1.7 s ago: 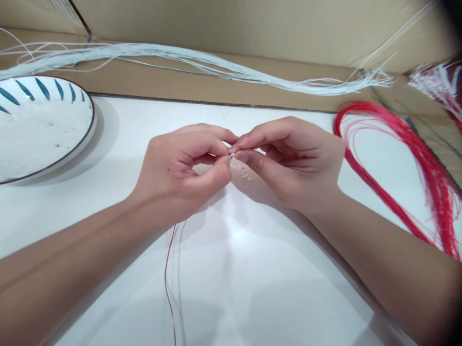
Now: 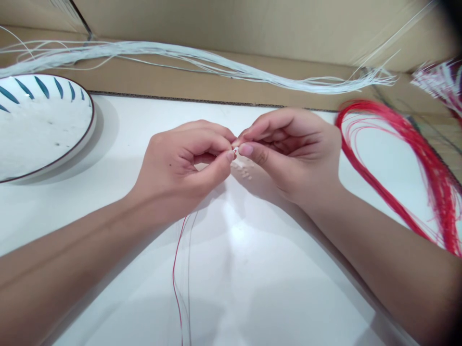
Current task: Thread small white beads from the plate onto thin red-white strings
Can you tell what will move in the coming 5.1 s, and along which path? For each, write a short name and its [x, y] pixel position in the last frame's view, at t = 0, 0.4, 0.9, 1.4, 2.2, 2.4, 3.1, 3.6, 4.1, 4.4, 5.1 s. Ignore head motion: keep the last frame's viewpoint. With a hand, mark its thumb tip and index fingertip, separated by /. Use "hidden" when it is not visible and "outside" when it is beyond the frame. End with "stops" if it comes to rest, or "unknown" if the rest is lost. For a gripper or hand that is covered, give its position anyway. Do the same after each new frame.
thin red and white string pair: [179, 240] [179, 241] [178, 241] [175, 240] [182, 232] [181, 229] [177, 239] stops
small white bead: [237, 150] [236, 150] [236, 151] [234, 154] hidden hidden [256, 140] [250, 147] [249, 147] [245, 152] [243, 155]
left hand: [236, 156]/[241, 166] [235, 157]/[240, 168] [234, 158]/[237, 171] [230, 160]/[235, 173] [229, 152]/[236, 164] [227, 152]/[234, 161] [233, 163]/[239, 172] [229, 164]/[235, 178] [232, 166]/[234, 179] [231, 162]/[235, 175] [236, 161]/[237, 176]
right hand: [238, 151]/[250, 147] [237, 149]/[250, 144] [237, 152]/[247, 148] [241, 155]/[244, 157] [249, 138]/[242, 132] [247, 140]/[242, 137] [252, 144]/[260, 138] [248, 153]/[255, 145] [245, 155]/[253, 143] [239, 159]/[248, 147] [242, 158]/[249, 146]

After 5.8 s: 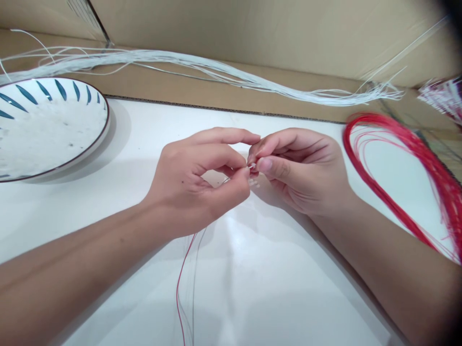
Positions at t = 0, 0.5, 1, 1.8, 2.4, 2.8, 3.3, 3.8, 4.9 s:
thin red and white string pair: [188, 249] [190, 248] [213, 251] [223, 249] [205, 231] [196, 226] [198, 230] [191, 237] [192, 243]
small white bead: hidden hidden hidden hidden hidden hidden [265, 135] [264, 147] [255, 153]
left hand: [245, 170]/[249, 185] [247, 167]/[254, 180] [251, 170]/[252, 181] [253, 172]/[257, 167] [231, 148]/[228, 160] [231, 153]/[227, 166] [244, 165]/[239, 180] [244, 165]/[238, 181] [238, 171]/[235, 186]
right hand: [253, 166]/[260, 160] [245, 163]/[256, 157] [254, 147]/[263, 135] [264, 137]/[255, 153] [253, 145]/[245, 146] [247, 159]/[244, 162] [270, 135]/[261, 141] [266, 143]/[262, 146] [257, 154]/[261, 150]

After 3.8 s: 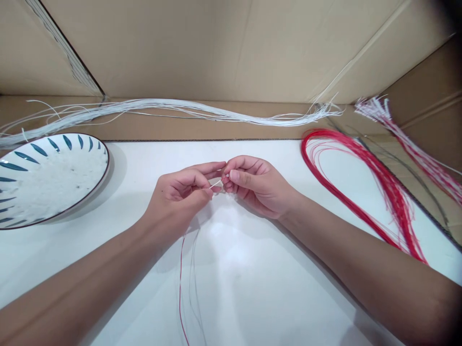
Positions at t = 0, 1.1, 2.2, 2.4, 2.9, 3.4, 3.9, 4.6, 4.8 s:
thin red and white string pair: [182, 250] [183, 255] [192, 253] [193, 253] [199, 250] [192, 248] [190, 249] [188, 255] [187, 255]
small white bead: [228, 175] [223, 180] [218, 189] [220, 184] hidden hidden hidden hidden hidden
small white bead: hidden hidden hidden hidden hidden hidden [237, 185] [230, 177] [230, 176]
left hand: [218, 188]/[214, 201] [215, 193]/[213, 205] [219, 192]/[221, 203] [221, 192]/[220, 203] [218, 200]/[225, 190] [216, 179]/[213, 192] [217, 182]/[214, 193] [218, 185]/[218, 198] [218, 186]/[219, 198]
right hand: [228, 174]/[229, 174] [224, 181]/[227, 177] [216, 195]/[218, 182] [220, 190]/[222, 184] [223, 175]/[228, 177] [241, 177]/[237, 176] [239, 186]/[236, 186] [229, 176]/[231, 177] [230, 177]/[231, 176]

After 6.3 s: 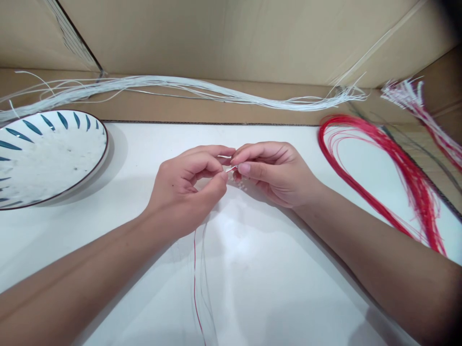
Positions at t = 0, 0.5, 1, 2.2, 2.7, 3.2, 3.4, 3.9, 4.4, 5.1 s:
thin red and white string pair: [195, 247] [193, 247] [194, 249] [202, 239] [198, 239] [195, 242] stops
small white bead: [236, 166] [236, 166] [229, 174] hidden hidden hidden hidden hidden hidden hidden
small white bead: hidden hidden hidden [256, 150] [245, 152] [240, 162] stops
left hand: [229, 175]/[230, 186] [229, 176]/[229, 188] [231, 176]/[232, 189] [224, 166]/[222, 177] [223, 169]/[221, 179] [228, 173]/[228, 181] [229, 175]/[229, 182] stops
right hand: [237, 170]/[236, 164] [235, 169]/[235, 163] [228, 187]/[232, 163] [254, 152]/[254, 152] [245, 155]/[244, 157] [241, 161]/[239, 159] [242, 161]/[240, 158] [239, 163]/[238, 160] stops

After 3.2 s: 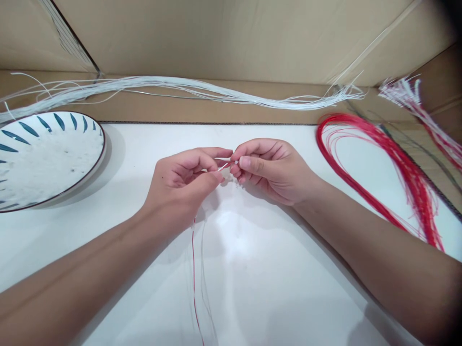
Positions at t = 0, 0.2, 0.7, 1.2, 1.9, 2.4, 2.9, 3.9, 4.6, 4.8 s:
right hand: [238, 161]/[237, 159] [239, 160]/[237, 158] [236, 163]/[235, 160] [236, 162]/[236, 159] [235, 163]/[235, 161] [235, 163]/[235, 161] [235, 164]/[235, 160] [230, 170]/[234, 167] stops

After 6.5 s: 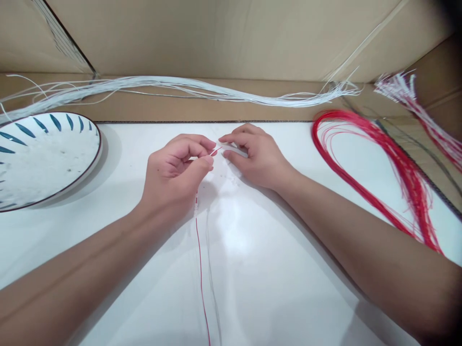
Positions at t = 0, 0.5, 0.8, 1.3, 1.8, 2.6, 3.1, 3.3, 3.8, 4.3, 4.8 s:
thin red and white string pair: [199, 240] [193, 239] [187, 238] [186, 238] [188, 240] [190, 240] [188, 240] [189, 240] [186, 242] [191, 241] [194, 237]
small white bead: hidden [227, 144] [226, 155] [228, 156] [228, 158] [223, 162] [222, 163] [223, 163] [220, 169] [219, 174] hidden
left hand: [209, 158]/[213, 169] [211, 162]/[213, 173] [211, 166]/[213, 175] [212, 170]/[215, 181] [216, 170]/[217, 182] [216, 170]/[216, 183] [216, 172]/[218, 184] [217, 172]/[218, 183] [216, 175]/[217, 187] [223, 175]/[220, 188] [226, 175]/[223, 176]
right hand: [226, 153]/[218, 144] [227, 146]/[227, 150] [225, 154]/[230, 151] [228, 158]/[231, 153] [228, 160]/[233, 154] [223, 164]/[226, 157] [223, 165]/[225, 159] [222, 165]/[224, 160] [219, 169]/[223, 162] [218, 178]/[218, 164] [218, 167]/[226, 174]

